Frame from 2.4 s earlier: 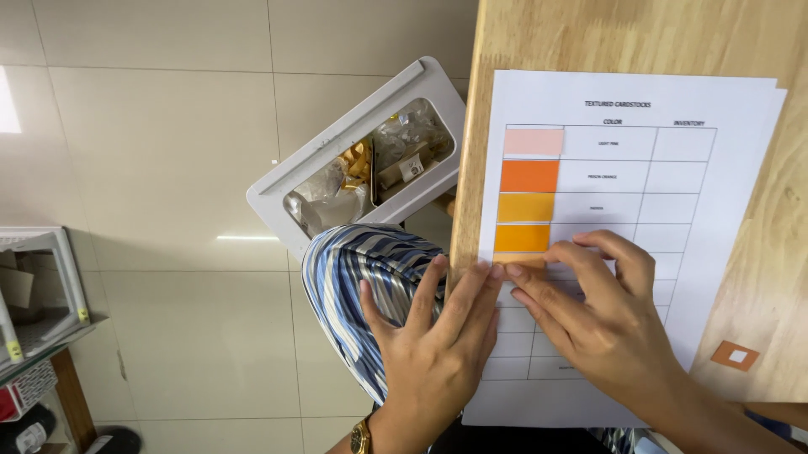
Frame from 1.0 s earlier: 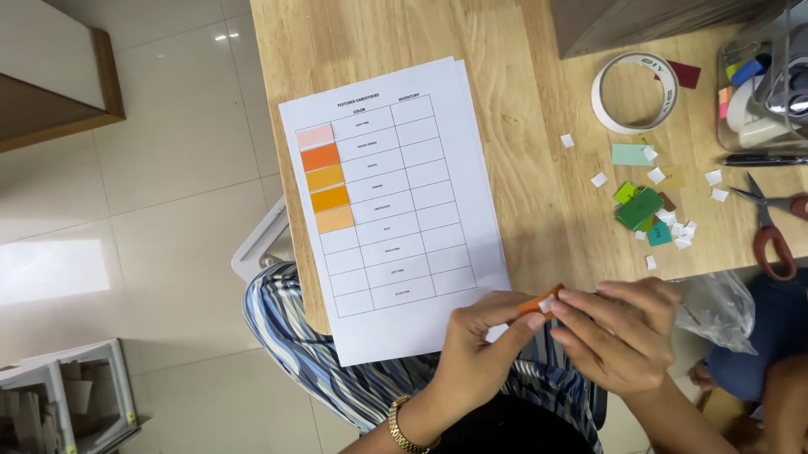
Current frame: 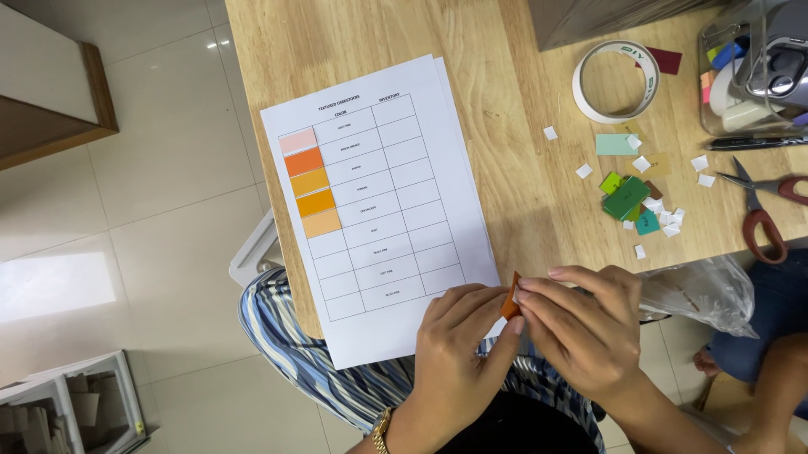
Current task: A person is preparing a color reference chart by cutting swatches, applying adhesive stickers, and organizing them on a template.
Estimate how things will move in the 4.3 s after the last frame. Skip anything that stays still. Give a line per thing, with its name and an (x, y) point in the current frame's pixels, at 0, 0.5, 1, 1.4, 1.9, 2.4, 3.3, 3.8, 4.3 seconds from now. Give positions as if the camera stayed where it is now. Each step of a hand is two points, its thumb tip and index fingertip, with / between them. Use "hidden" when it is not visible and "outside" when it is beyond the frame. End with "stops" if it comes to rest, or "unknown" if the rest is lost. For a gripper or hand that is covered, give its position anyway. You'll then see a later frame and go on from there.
printed chart sheet with orange swatches: (379, 211) (379, 211) (379, 211) (379, 211) (379, 211) (379, 211) (379, 211) (379, 211) (345, 224)
rust orange swatch: (511, 298) (496, 292) (451, 288) (385, 249) (256, 227) (258, 235) (257, 232) (276, 231) (253, 254)
left hand: (519, 315)/(519, 298) (486, 304)/(498, 303) (455, 294)/(468, 313) (386, 301)/(411, 294) (309, 273)/(297, 251) (307, 274)/(297, 254) (307, 273)/(297, 251) (311, 277)/(305, 249) (291, 278)/(281, 275)
right hand: (524, 300)/(520, 292) (570, 245)/(568, 245) (490, 311)/(477, 253) (448, 262)/(446, 232) (312, 247)/(303, 241) (305, 251)/(300, 245) (306, 248)/(301, 241) (336, 251)/(329, 241) (447, 223)/(441, 213)

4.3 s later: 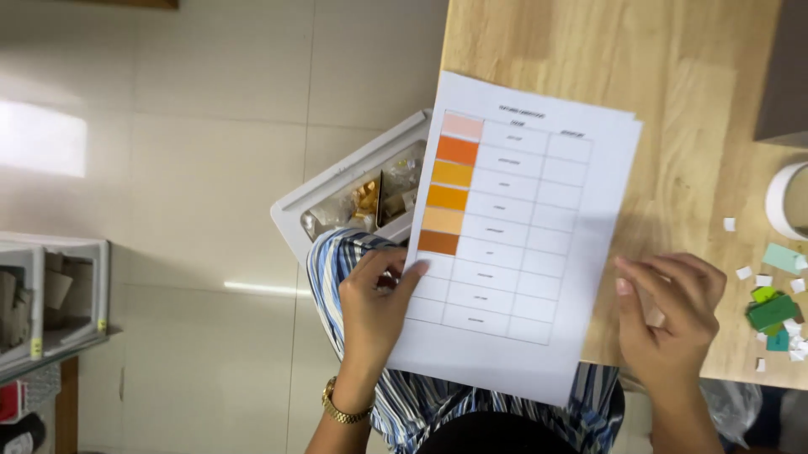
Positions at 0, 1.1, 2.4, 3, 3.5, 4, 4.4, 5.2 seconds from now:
printed chart sheet with orange swatches: (511, 236) outside (593, 50) stops
rust orange swatch: (438, 242) outside hidden hidden hidden hidden hidden outside
blank printed chart sheet: hidden (545, 273) (535, 299) (536, 298) (544, 285) (523, 243) (573, 253) (573, 253)
roll of white tape: (793, 202) (793, 202) (793, 202) (793, 202) (793, 202) (793, 202) (793, 202) (718, 153)
left hand: (424, 267)/(414, 259) outside (453, 335)/(416, 372) (454, 338)/(429, 376) (466, 334)/(442, 370) (464, 302)/(433, 286) (709, 290)/(723, 285) (737, 187)/(739, 190)
right hand: (619, 274)/(618, 262) (582, 417)/(623, 347) (642, 446)/(608, 417) (620, 426)/(606, 418) (633, 417)/(619, 409) (801, 357)/outside outside outside

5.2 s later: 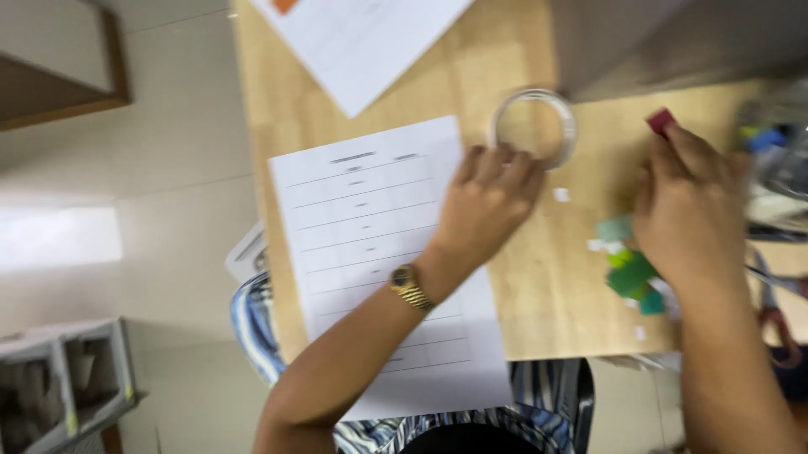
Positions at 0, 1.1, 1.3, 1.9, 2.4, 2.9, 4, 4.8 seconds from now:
maroon swatch: (662, 122) (545, 256) (554, 272) (555, 303) stops
bunch of green swatches: (631, 274) (631, 274) (631, 274) (631, 274) (631, 274) (631, 274) (658, 262) (581, 327)
left hand: (523, 165)/(530, 168) (294, 311)/(287, 276) (291, 312)/(287, 277) (296, 313)/(286, 278) (304, 312)/(288, 277) (307, 310)/(281, 274) (614, 223)/(609, 213) (590, 316)/(607, 277)
right hand: (643, 174)/(645, 133) (522, 316)/(532, 272) (529, 325)/(542, 285) (533, 352)/(543, 323) (556, 352)/(559, 333) (638, 335)/(643, 314) (642, 277)/(672, 248) (583, 321)/(610, 269)

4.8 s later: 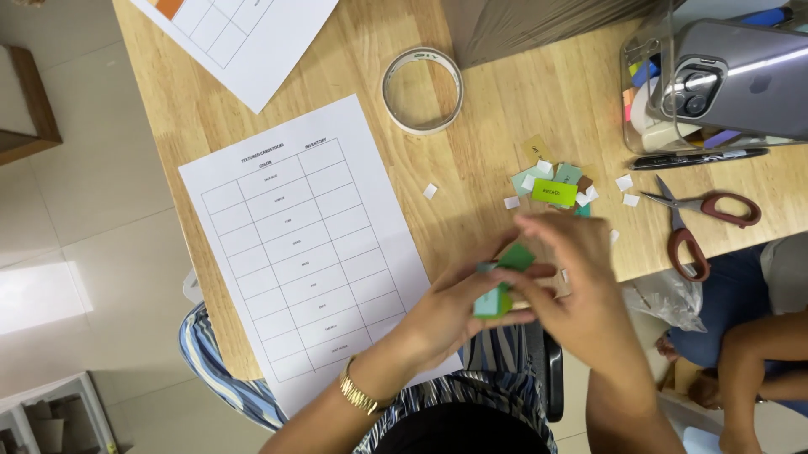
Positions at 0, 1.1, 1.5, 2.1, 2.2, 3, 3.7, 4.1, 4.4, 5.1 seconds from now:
maroon swatch: (486, 274) (486, 274) (486, 274) (486, 274) (486, 274) (486, 274) (486, 274) (486, 274) (491, 272) (502, 303)
bunch of green swatches: (500, 284) (407, 353) (400, 333) (382, 335) (381, 336) (387, 341) (392, 383) (405, 384) (449, 333) (480, 313)
lime green swatch: (554, 192) (576, 216) (444, 323) (422, 324) (410, 327) (407, 333) (398, 365) (410, 385) hidden hidden
gray-green swatch: hidden (603, 211) (433, 308) (415, 305) (408, 305) (409, 316) (390, 347) (405, 355) hidden hidden
teal swatch: (582, 209) (582, 209) (582, 209) (582, 209) (582, 209) (582, 209) (582, 209) (595, 220) (587, 245) (559, 306)
left hand: (504, 271)/(522, 232) (418, 322)/(438, 306) (424, 320)/(429, 325) (419, 325)/(408, 317) (417, 325)/(408, 319) (410, 331)/(398, 334) (401, 363)/(406, 340) (417, 364)/(434, 366) (474, 313)/(475, 300) (501, 306)/(504, 310)
right hand: (502, 278)/(515, 223) (579, 233)/(593, 203) (456, 327)/(462, 307) (421, 298)/(424, 282) (409, 318)/(415, 285) (409, 316)/(403, 313) (486, 296)/(484, 270) (594, 248)/(598, 229) (597, 272)/(594, 255) (579, 318)/(585, 320)

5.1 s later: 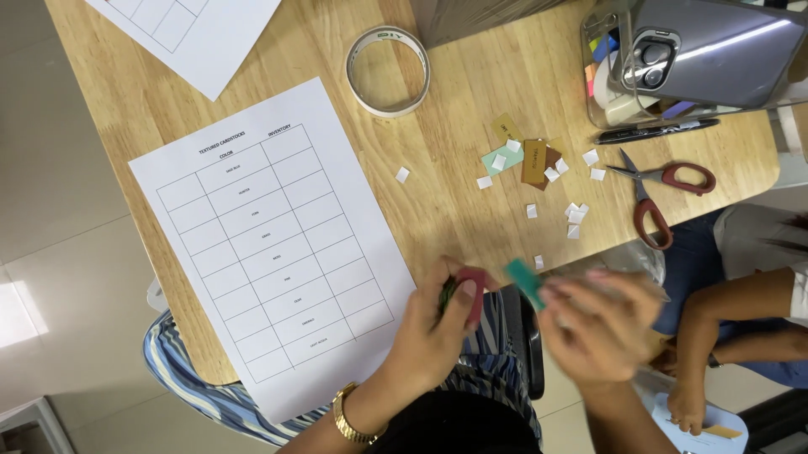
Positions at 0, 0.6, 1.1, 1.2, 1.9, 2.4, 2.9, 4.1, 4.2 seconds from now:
bunch of green swatches: (448, 295) (465, 171) (490, 123) (488, 125) (493, 145) (502, 133) (484, 85) (461, 146) (467, 160)
teal swatch: (525, 282) (467, 169) hidden hidden hidden hidden (484, 79) hidden hidden
mint green swatch: (501, 159) (501, 159) (499, 150) (497, 151) (503, 139) (507, 136) (503, 90) hidden hidden
tan brown swatch: (534, 161) (534, 158) (559, 174) (559, 165) hidden hidden hidden hidden hidden
dark brown swatch: (550, 161) (550, 161) (542, 199) (544, 195) (546, 193) (550, 199) hidden hidden hidden
left hand: (469, 286)/(471, 290) (492, 169)/(507, 161) (484, 141)/(492, 118) (482, 141)/(485, 122) (498, 161)/(501, 132) (501, 152)/(487, 138) (522, 79)/(476, 99) (491, 159)/(477, 151) (491, 173)/(471, 163)
right hand: (544, 292)/(550, 293) (524, 184)/(560, 142) (535, 174)/(548, 166) (551, 173)/(567, 173) (559, 195)/(579, 190) (545, 210)/(556, 196) (566, 178)/(586, 183) (535, 99)/(541, 83) (509, 114)/(524, 84)

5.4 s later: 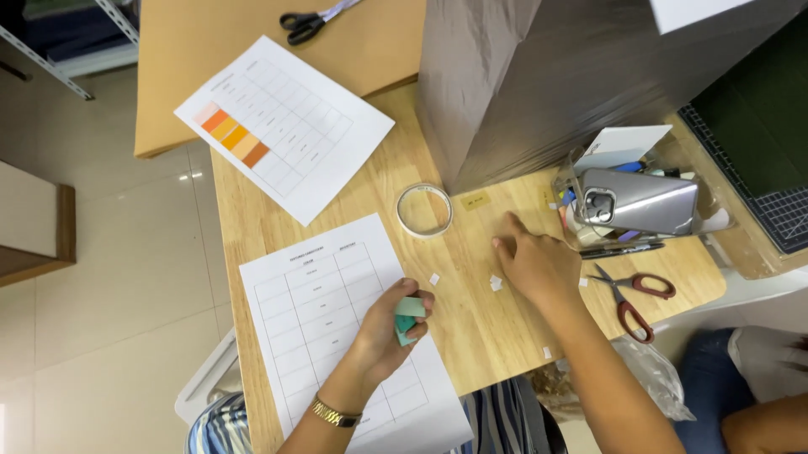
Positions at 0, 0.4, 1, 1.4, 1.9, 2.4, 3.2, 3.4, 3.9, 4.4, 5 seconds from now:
bunch of green swatches: (407, 320) (350, 380) (322, 397) (297, 440) (372, 342) (400, 369) (448, 415) (460, 427) (412, 431) (415, 417) (429, 425)
teal swatch: (404, 323) (347, 390) (319, 386) (295, 442) hidden hidden hidden hidden hidden hidden hidden
mint green swatch: (410, 306) (349, 369) hidden hidden hidden hidden hidden hidden (413, 440) (420, 440) (429, 440)
gold swatch: (475, 201) (475, 201) (475, 201) (475, 201) (475, 201) (475, 201) (464, 294) (474, 333) (476, 398) hidden hidden
gold swatch: (549, 197) (531, 208) (511, 221) (499, 228) (474, 259) (478, 299) (486, 382) (488, 407) (410, 402) hidden hidden
left hand: (416, 285)/(408, 299) (345, 333)/(343, 368) (310, 351)/(328, 373) (300, 393)/(300, 409) (397, 330)/(399, 341) (433, 276)/(452, 262) (468, 391)/(480, 402) (482, 414)/(480, 417) (418, 407)/(418, 393) (423, 382)/(449, 376) (419, 376)/(441, 404)
right hand: (500, 241)/(511, 219) (506, 225)/(532, 208) (495, 239)/(505, 233) (501, 234)/(502, 226) (491, 260)/(488, 251) (537, 258)/(511, 245) (476, 325)/(473, 292) (479, 384)/(485, 330) (480, 404)/(475, 398) (408, 441)/(426, 446) (514, 352)/(571, 293)

